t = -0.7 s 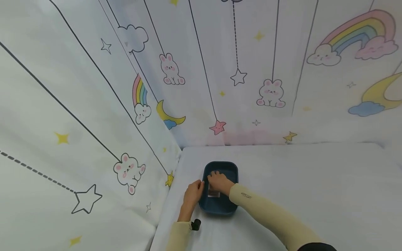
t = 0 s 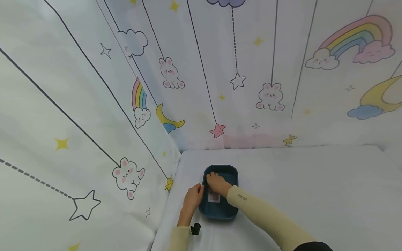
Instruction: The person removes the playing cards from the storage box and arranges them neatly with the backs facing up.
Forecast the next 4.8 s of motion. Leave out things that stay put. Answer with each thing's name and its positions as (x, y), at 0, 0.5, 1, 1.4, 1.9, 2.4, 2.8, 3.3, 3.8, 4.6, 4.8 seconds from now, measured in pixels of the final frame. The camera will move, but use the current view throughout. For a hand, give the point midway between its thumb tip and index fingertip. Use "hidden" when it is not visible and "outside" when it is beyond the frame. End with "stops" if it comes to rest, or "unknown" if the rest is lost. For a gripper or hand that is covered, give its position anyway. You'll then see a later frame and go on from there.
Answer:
red-backed playing card: (214, 195) (216, 194) (222, 188) (236, 188) (247, 191) (254, 196) (253, 196) (252, 195) (252, 196) (248, 193) (248, 193)
right hand: (210, 185) (212, 185) (221, 181) (234, 182) (245, 185) (253, 190) (251, 192) (251, 192) (250, 191) (232, 180) (224, 179)

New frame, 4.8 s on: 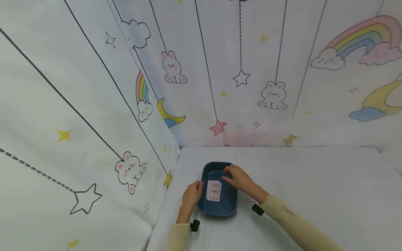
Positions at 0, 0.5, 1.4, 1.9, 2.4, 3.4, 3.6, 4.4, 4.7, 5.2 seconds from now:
red-backed playing card: (214, 191) (214, 191) (214, 192) (215, 192) (216, 190) (219, 186) (223, 187) (251, 187) (260, 191) (266, 193)
right hand: (224, 177) (208, 183) (211, 186) (211, 186) (214, 181) (220, 179) (224, 179) (251, 180) (259, 184) (266, 187)

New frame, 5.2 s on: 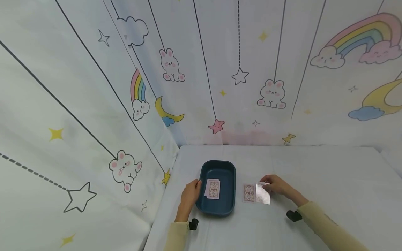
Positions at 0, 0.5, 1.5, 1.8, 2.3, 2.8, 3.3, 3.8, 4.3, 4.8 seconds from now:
right hand: (264, 187) (264, 187) (265, 189) (264, 185) (250, 177) (233, 173) (213, 176) (209, 181) stops

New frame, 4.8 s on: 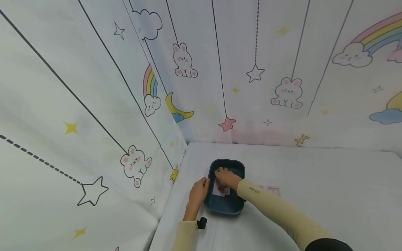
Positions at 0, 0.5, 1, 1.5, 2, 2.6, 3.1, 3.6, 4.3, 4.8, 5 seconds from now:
red-backed playing card: (222, 187) (223, 187) (223, 188) (223, 188) (222, 188) (224, 187) (224, 186) (232, 188) (270, 188) (294, 198) (293, 198)
right hand: (218, 182) (221, 180) (220, 179) (219, 179) (220, 182) (221, 179) (221, 178) (228, 178) (268, 177) (290, 189) (289, 190)

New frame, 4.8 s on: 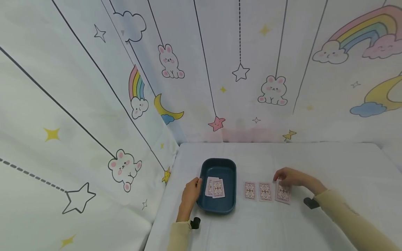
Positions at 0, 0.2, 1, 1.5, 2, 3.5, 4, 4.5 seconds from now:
red-backed playing card: (218, 188) (218, 188) (218, 188) (218, 188) (218, 188) (216, 188) (215, 186) (224, 181)
right hand: (279, 184) (279, 185) (276, 186) (271, 180) (249, 171) (214, 186) (215, 179) (225, 173)

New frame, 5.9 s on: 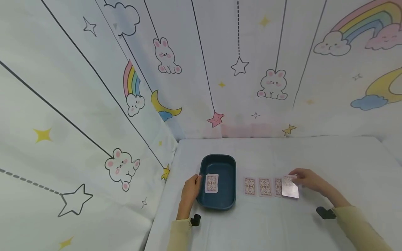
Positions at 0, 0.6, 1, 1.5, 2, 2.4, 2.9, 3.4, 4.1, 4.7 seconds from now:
red-backed playing card: (290, 187) (299, 189) stops
right hand: (292, 179) (300, 182) (302, 184) (293, 178) (244, 170) (216, 172) (207, 176) (208, 180) stops

